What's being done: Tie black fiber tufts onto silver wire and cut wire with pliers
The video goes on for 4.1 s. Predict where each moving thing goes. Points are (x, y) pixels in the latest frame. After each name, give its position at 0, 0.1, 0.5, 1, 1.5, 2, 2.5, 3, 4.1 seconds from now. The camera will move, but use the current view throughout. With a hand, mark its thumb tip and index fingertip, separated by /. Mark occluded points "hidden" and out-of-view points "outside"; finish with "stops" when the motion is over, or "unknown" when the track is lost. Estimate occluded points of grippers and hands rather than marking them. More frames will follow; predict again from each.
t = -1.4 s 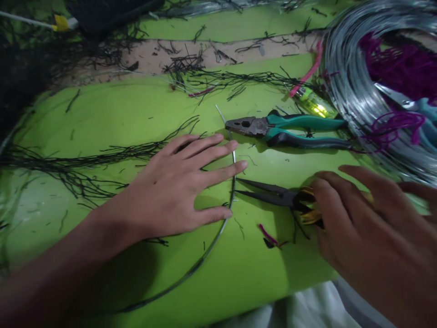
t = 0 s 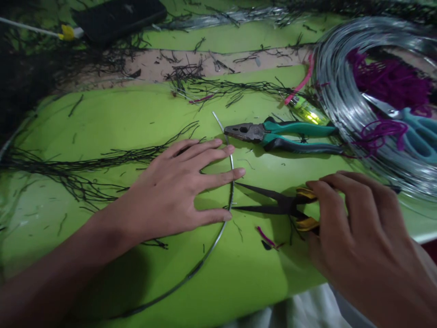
silver wire hoop: (208, 254) (209, 254) (208, 254) (208, 254) (207, 256) (206, 255) (211, 247) (238, 214) (235, 212)
yellow-handled needle-nose pliers: (296, 206) (298, 207) (297, 204) (296, 202) (296, 202) (299, 204) (307, 201) (316, 198) hidden
teal-handled combination pliers: (272, 135) (272, 135) (272, 135) (272, 135) (272, 135) (272, 135) (272, 135) (277, 135) (281, 132)
left hand: (233, 214)/(245, 173) (234, 214)/(246, 173) (234, 216)/(245, 173) (235, 216)/(246, 173) (234, 216)/(245, 173) (233, 216)/(243, 172) (234, 213)/(241, 147) (219, 246)/(230, 236) (241, 223)/(226, 184)

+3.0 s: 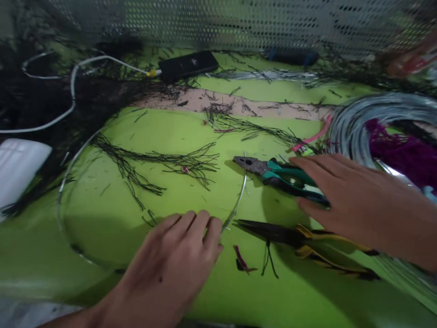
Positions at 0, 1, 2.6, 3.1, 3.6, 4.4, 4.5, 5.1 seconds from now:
silver wire hoop: (224, 227) (220, 223) (201, 246) (200, 248) (199, 250) stops
yellow-handled needle-nose pliers: (300, 241) hidden hidden hidden (291, 261) (285, 257) (284, 257) (283, 254)
left hand: (201, 245)/(212, 242) (222, 232)/(221, 199) (229, 238)/(246, 191) stops

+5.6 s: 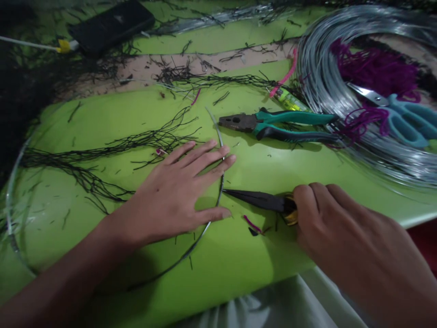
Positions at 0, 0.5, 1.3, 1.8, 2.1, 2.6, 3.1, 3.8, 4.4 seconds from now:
silver wire hoop: (199, 240) (198, 234) (202, 223) (203, 226) (202, 232) stops
yellow-handled needle-nose pliers: (285, 205) (295, 191) (289, 194) (287, 189) (283, 188) (280, 188) (280, 190) (285, 187) (280, 189)
left hand: (232, 214)/(235, 159) (223, 202)/(230, 155) (222, 201)/(229, 156) (222, 204)/(229, 163) (224, 203)/(230, 163) stops
right hand: (320, 210)/(307, 222) (310, 206)/(301, 177) (309, 206)/(300, 187) (310, 202)/(307, 203) (320, 193)/(302, 202) (313, 192)/(299, 200) (310, 192)/(301, 200) (305, 207)/(289, 176) (315, 195)/(297, 203)

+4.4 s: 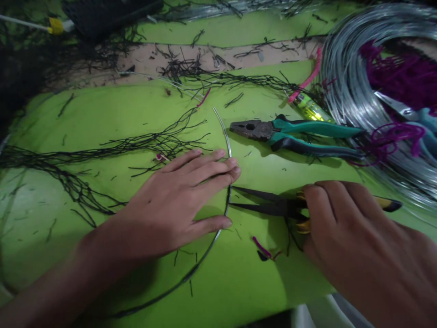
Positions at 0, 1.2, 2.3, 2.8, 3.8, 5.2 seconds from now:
silver wire hoop: (205, 255) (204, 257) (226, 213) hidden hidden hidden
yellow-handled needle-nose pliers: (295, 207) (294, 207) (361, 235) stops
left hand: (235, 221)/(240, 173) (235, 222)/(240, 173) (228, 220)/(240, 182) unknown
right hand: (336, 218)/(314, 226) (327, 212)/(309, 220) (349, 221)/(329, 181) unknown

